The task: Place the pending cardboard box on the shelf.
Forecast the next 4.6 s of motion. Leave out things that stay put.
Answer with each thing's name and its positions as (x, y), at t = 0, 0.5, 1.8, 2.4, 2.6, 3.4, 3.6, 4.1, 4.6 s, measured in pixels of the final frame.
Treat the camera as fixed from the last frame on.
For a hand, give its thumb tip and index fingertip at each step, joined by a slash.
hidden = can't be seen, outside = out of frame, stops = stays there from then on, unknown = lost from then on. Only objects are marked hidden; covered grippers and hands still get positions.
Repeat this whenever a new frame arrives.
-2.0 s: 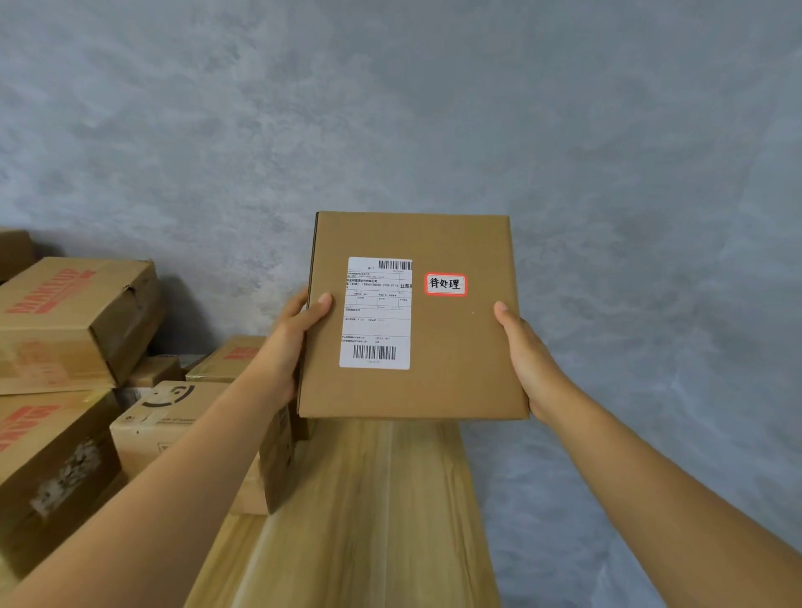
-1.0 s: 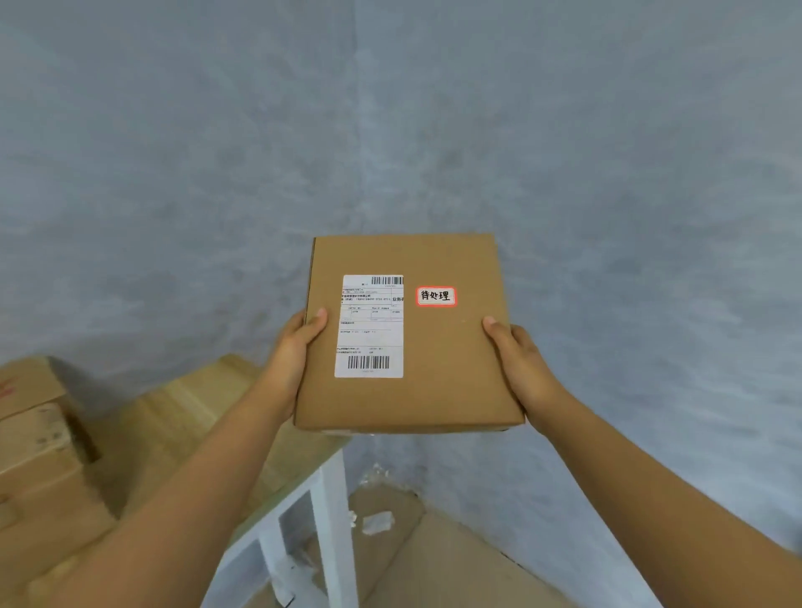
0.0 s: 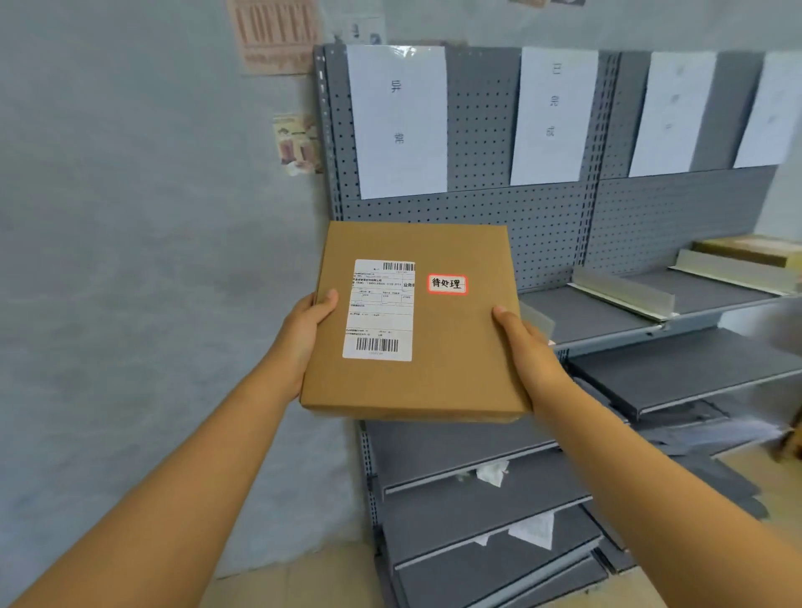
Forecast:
cardboard box with pending (待处理) sticker: (416, 321) (572, 285) outside outside outside (780, 229) (774, 237) (756, 238) (756, 238)
left hand: (335, 291)/(345, 294) (511, 250)/(512, 257) (776, 201)/(761, 213) (783, 189)/(775, 200) (793, 194)/(762, 206) (772, 211)/(759, 223) (761, 218)/(755, 227) (751, 215)/(725, 214) (743, 235)/(723, 229)
right hand: (497, 305)/(495, 320) (654, 275)/(644, 293) outside outside outside outside outside/(797, 226) outside/(794, 203) (751, 233)/(729, 220)

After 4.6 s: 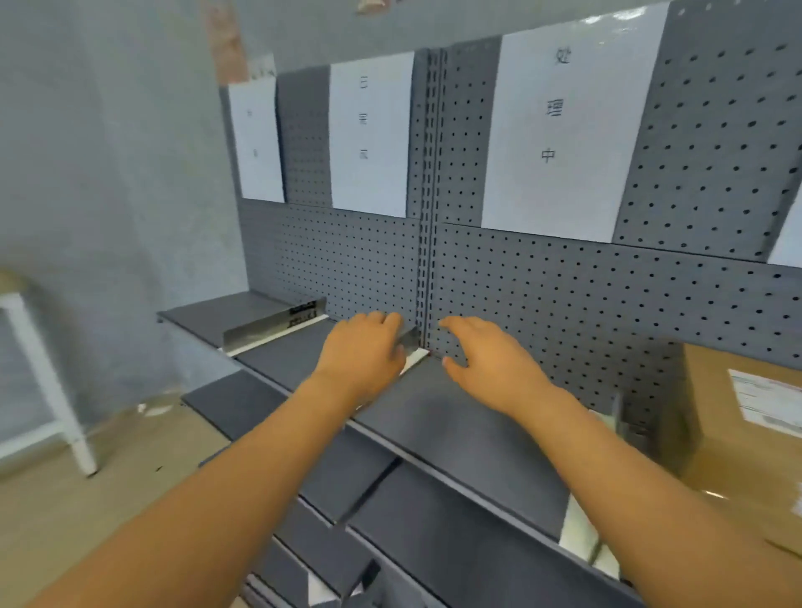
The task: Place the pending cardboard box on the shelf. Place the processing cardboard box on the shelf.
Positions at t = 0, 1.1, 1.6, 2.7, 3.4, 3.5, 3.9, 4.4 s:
left hand: (400, 342)/(396, 323) outside outside outside outside outside outside outside
right hand: (444, 354)/(442, 320) outside outside outside outside outside outside outside

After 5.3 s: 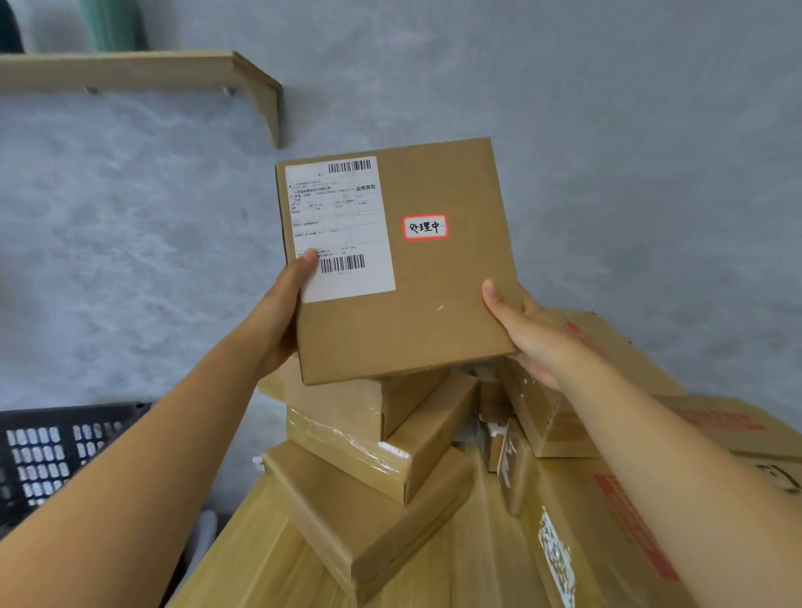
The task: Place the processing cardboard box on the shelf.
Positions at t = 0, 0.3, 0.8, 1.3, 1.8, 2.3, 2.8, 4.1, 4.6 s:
cardboard box with centered processing (处理中) sticker: (399, 259) (412, 252) (500, 289) (764, 463) outside hidden hidden hidden hidden
left hand: (319, 251)/(340, 260) (325, 238)/(341, 236) (419, 254)/(435, 262) (624, 391)/(625, 400) outside unknown
right hand: (481, 282)/(482, 283) (494, 260)/(493, 272) (599, 302)/(575, 310) outside unknown

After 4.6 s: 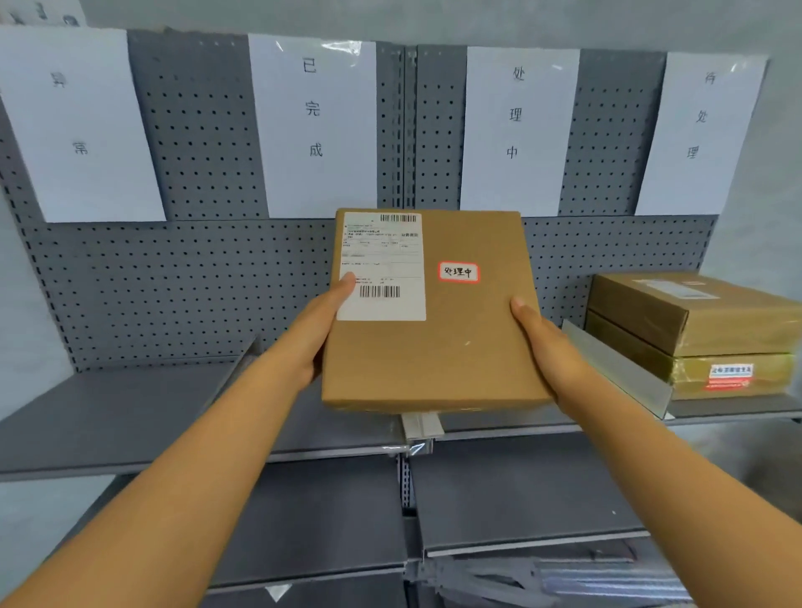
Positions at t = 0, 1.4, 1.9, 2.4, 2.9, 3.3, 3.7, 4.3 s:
cardboard box with centered processing (处理中) sticker: (435, 310) (524, 355) (524, 360) hidden hidden hidden hidden hidden
left hand: (355, 277)/(373, 292) (473, 345)/(469, 351) (447, 327)/(431, 315) (61, 457)/(45, 438) unknown
right hand: (512, 298)/(498, 314) (546, 334)/(550, 353) (490, 329)/(481, 307) (204, 415)/(179, 381) outside unknown

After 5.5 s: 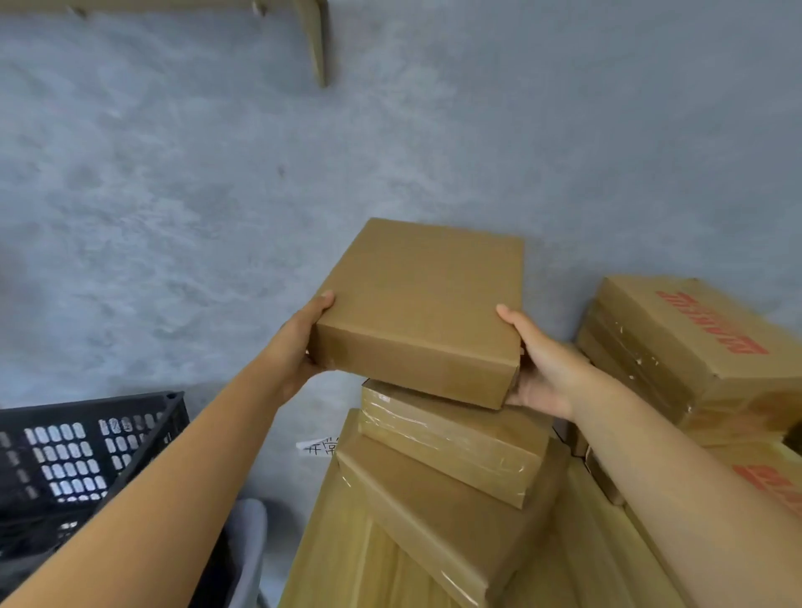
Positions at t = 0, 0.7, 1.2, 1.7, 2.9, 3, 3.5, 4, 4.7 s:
cardboard box with low processing (处理中) sticker: (420, 310) (440, 231) (427, 286) (443, 244) (476, 312) (476, 312) (477, 315) (490, 326) hidden
left hand: (333, 294)/(342, 302) (456, 234)/(415, 231) (422, 242)/(353, 264) (356, 265)/(357, 263) (382, 274)/(398, 302) (382, 274)/(398, 301) (374, 279)/(398, 303) (381, 285)/(421, 307) unknown
right hand: (488, 314)/(482, 332) (427, 317)/(521, 241) (419, 394)/(462, 312) (510, 287)/(499, 298) (586, 306)/(551, 317) (585, 308)/(548, 317) (589, 314)/(551, 327) (634, 334)/(607, 334) unknown

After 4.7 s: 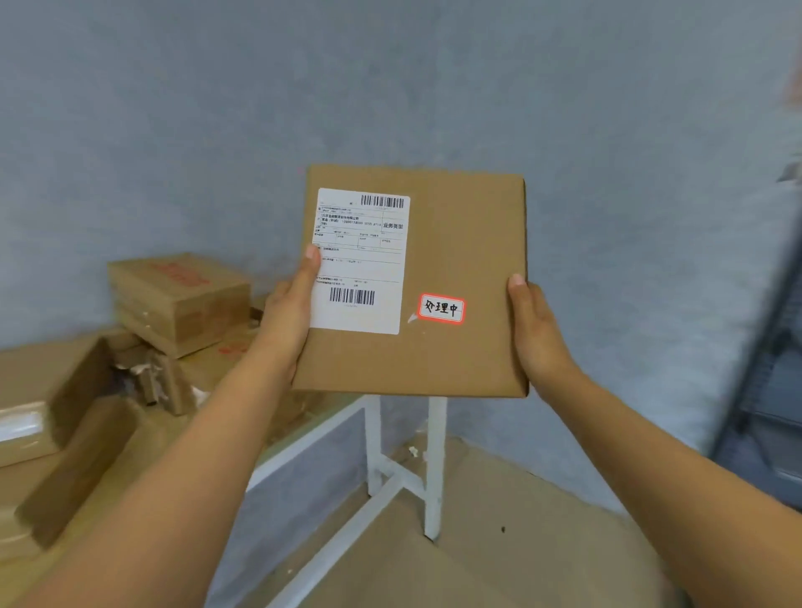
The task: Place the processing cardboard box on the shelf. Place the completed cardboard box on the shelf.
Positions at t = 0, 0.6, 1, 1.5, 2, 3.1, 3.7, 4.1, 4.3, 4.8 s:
cardboard box with low processing (处理中) sticker: (414, 282) (795, 285) outside outside outside outside outside outside stops
left hand: (321, 246)/(342, 266) (672, 247)/(660, 274) outside outside outside outside outside outside outside outside
right hand: (517, 274)/(502, 281) outside outside outside outside outside outside outside outside outside

